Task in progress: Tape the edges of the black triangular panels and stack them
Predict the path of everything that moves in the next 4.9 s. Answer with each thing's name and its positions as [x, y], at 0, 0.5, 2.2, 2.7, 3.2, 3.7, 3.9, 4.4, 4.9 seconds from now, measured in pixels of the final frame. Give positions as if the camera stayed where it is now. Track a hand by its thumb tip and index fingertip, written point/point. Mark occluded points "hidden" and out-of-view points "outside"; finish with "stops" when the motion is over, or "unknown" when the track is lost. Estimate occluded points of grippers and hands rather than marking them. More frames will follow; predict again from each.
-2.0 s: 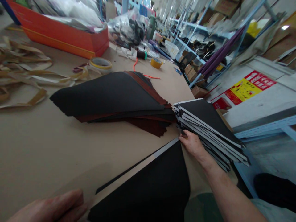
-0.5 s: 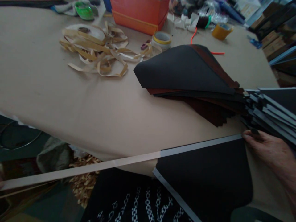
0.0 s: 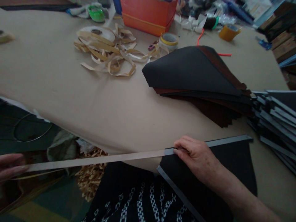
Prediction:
black triangular panel: [213, 179] [213, 179] [213, 179] [222, 173] outside outside stops
black triangular panel: [187, 71] [187, 71] [187, 71] [187, 71] [187, 71] [183, 67] [187, 65] [198, 125] [207, 125]
long strip of adhesive tape: [106, 159] [109, 159] [157, 135] [156, 131] [156, 128] [159, 129] [159, 130] [169, 145] [204, 172]
small yellow-handled knife: [220, 141] [171, 148] [270, 176] [282, 169] outside [216, 91] [224, 82] [238, 171] [226, 167]
right hand: [177, 151]/[175, 156] [166, 150]/[174, 148] [269, 170]/[258, 170] [273, 171]/[277, 176] outside [220, 91]/[217, 87] [231, 83]/[223, 84] [249, 170]/[234, 158] [211, 177]/[209, 175]

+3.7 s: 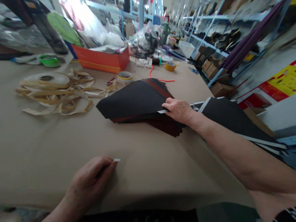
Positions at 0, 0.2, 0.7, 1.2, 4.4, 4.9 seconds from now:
black triangular panel: [132, 100] [134, 98] [158, 142] stops
long strip of adhesive tape: [116, 160] [117, 161] [119, 175] [156, 189] [98, 172] [65, 178]
small yellow-handled knife: [163, 112] [164, 106] [195, 174] [171, 176] [203, 160] [136, 186]
left hand: [114, 166]/[114, 167] [114, 165]/[113, 168] [117, 180]/[110, 189] [154, 194]/[147, 203] unknown
right hand: [165, 112]/[163, 108] [167, 106]/[164, 106] [200, 170]/[190, 163] [160, 192]/[161, 191] [196, 169]/[198, 167] [142, 181]/[129, 181]

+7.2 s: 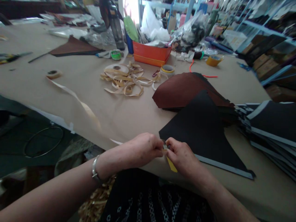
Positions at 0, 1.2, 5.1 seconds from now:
black triangular panel: [203, 133] [205, 173] [210, 176]
long strip of adhesive tape: [113, 141] [138, 147] [127, 156]
small yellow-handled knife: [170, 162] [249, 216] [246, 141]
left hand: [162, 153]/[156, 159] [175, 168]/[169, 175] unknown
right hand: [168, 151]/[167, 152] [238, 215]/outside [242, 142]/[241, 142]

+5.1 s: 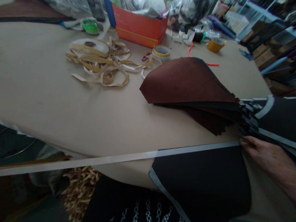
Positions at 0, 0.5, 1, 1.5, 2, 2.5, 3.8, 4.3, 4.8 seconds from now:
black triangular panel: [206, 179] [206, 179] [206, 179] [206, 179] [206, 179] [206, 179] [186, 177] [260, 159] outside
long strip of adhesive tape: [111, 159] [86, 163] [114, 163] [84, 157] [83, 158] [83, 159] [143, 138] stops
small yellow-handled knife: [245, 141] [166, 158] [171, 155] [157, 163] [165, 180] [158, 182] outside hidden outside
right hand: [241, 142]/[239, 142] [170, 157]/[162, 159] [167, 162]/[160, 151] [162, 168]/[156, 171] [161, 164]/[159, 142] [156, 166]/[155, 145] outside/[236, 217] outside outside

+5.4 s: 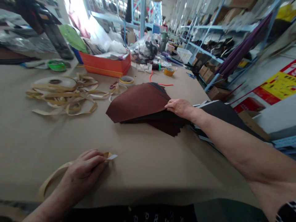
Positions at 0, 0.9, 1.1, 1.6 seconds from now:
black triangular panel with brown reverse: [138, 103] [176, 164] [188, 183] [164, 159]
long strip of adhesive tape: [111, 157] [95, 171] [100, 178] [147, 182]
small yellow-handled knife: hidden hidden [186, 101] [168, 118]
left hand: [107, 161]/[107, 166] [90, 181]/[90, 188] [96, 187]/[95, 197] [140, 186]/[136, 199]

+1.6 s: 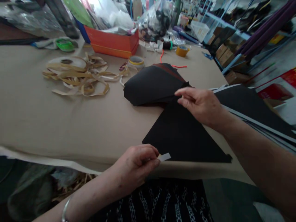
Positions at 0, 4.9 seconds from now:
black triangular panel with brown reverse: [183, 137] [181, 131]
long strip of adhesive tape: [163, 157] [98, 155]
small yellow-handled knife: [186, 97] [161, 173]
right hand: [177, 103]/[173, 99] [162, 164]/[150, 162]

